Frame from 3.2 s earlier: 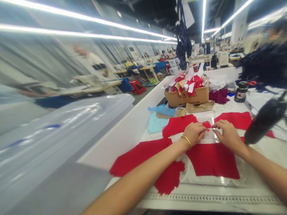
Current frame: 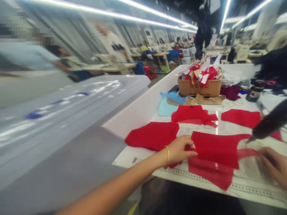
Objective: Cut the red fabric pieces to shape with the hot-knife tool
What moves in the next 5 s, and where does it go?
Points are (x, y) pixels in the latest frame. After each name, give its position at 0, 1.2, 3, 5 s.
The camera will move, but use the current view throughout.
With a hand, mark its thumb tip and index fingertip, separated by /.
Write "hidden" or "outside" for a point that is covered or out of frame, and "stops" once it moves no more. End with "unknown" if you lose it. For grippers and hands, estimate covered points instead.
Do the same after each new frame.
sheer red fabric piece: (214, 167) (217, 149) (212, 145) (212, 145)
left hand: (196, 154)/(189, 153) (197, 139)/(193, 140) (248, 167)/(242, 142) (236, 181)/(231, 153)

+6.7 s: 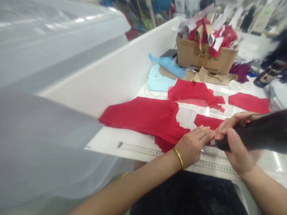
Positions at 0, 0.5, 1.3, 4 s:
sheer red fabric piece: (211, 125) (211, 125) (211, 125) (215, 134)
black hot-knife tool: (258, 134) (266, 138) (286, 142) (279, 131)
left hand: (203, 140)/(215, 134) (197, 140)/(215, 132) (196, 139)/(215, 129) (196, 121)/(198, 123)
right hand: (223, 130)/(233, 118) (239, 128)/(245, 121) (259, 131)/(269, 126) (253, 121)/(259, 117)

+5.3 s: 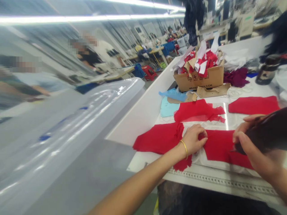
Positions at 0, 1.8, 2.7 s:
black hot-knife tool: (267, 134) (211, 101) (211, 120)
left hand: (203, 139)/(204, 140) (222, 171)/(215, 148) (215, 178)/(214, 159)
right hand: (234, 133)/(244, 122) (192, 109)/(198, 105) (193, 125)/(197, 118)

